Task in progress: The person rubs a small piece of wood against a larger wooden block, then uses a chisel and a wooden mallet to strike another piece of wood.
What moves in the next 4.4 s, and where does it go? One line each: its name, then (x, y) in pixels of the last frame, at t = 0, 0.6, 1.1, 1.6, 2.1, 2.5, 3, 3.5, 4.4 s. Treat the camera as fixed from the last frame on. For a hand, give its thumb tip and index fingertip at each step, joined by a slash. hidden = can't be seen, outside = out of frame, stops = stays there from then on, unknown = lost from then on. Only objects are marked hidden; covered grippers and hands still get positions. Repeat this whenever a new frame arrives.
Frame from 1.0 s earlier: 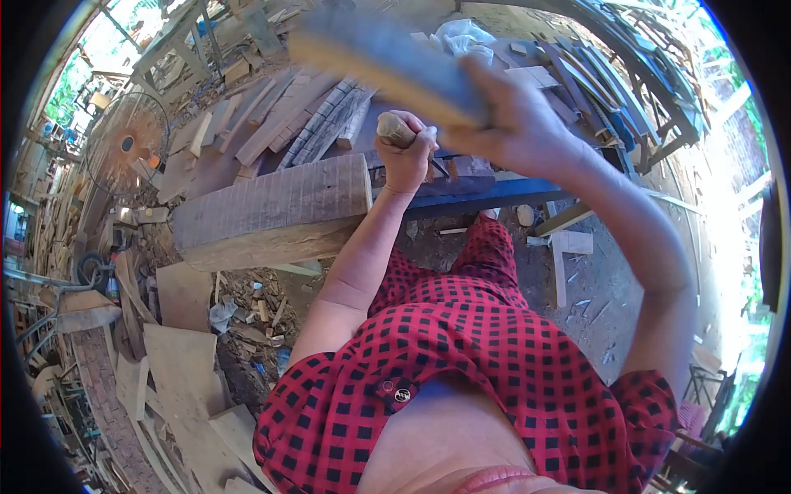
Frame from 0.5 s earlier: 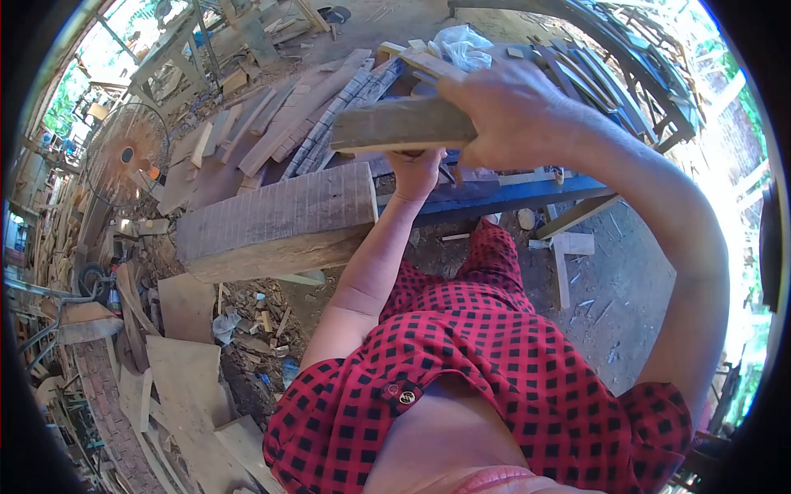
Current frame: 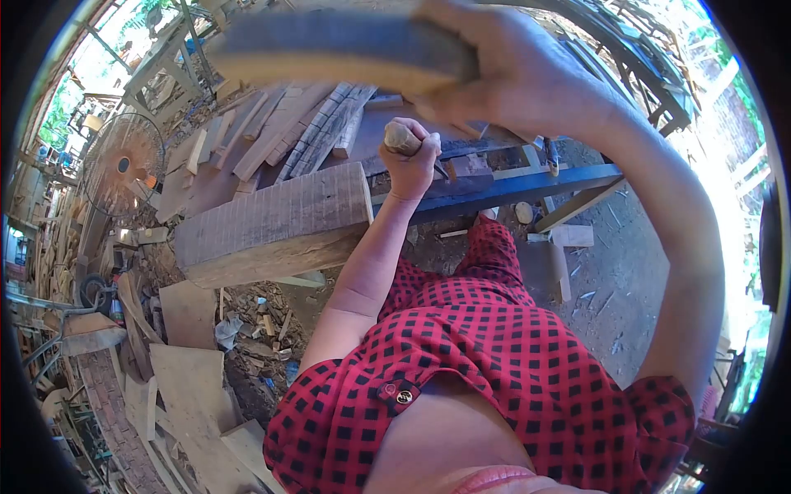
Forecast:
rectangular wooden block mallet: (346, 52) (424, 130) (510, 177) (511, 188) (597, 119) (619, 119) (628, 134) (578, 141) (562, 144)
wooden-handled chisel: (403, 140) (414, 130) (424, 123) (465, 124) (487, 123) (498, 129) (502, 127) (503, 134) (430, 118)
left hand: (434, 136)/(423, 135) (437, 134)/(429, 136) (456, 127)/(444, 125) (489, 136)/(481, 132) (505, 139)/(498, 134) (511, 145)/(511, 130) (517, 146)/(516, 132) (520, 149)/(516, 137) (467, 129)/(458, 123)
right hand: (443, 117)/(430, 69) (484, 154)/(469, 107) (518, 219)/(536, 198) (519, 232)/(531, 207) (570, 180)/(577, 154) (589, 184)/(600, 146) (582, 189)/(594, 150) (575, 193)/(590, 156) (550, 194)/(554, 172)

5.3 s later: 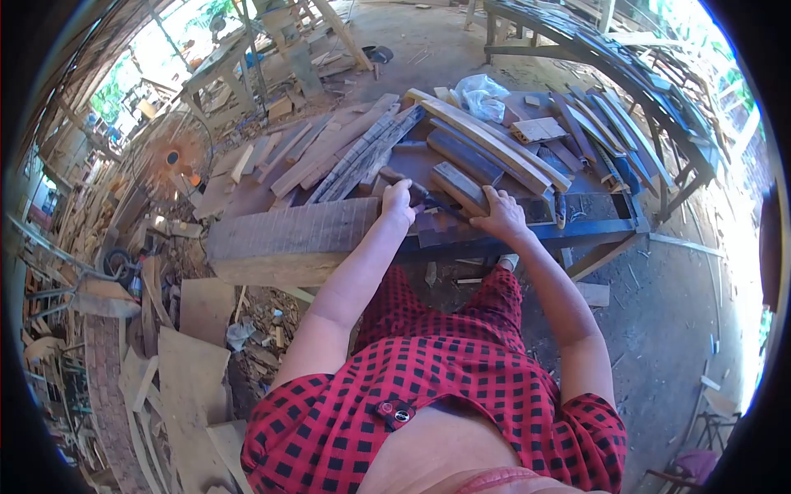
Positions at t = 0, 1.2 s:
left hand: (404, 179)/(406, 179) (449, 205)/(439, 186)
right hand: (473, 224)/(486, 188) (528, 287)/(532, 284)

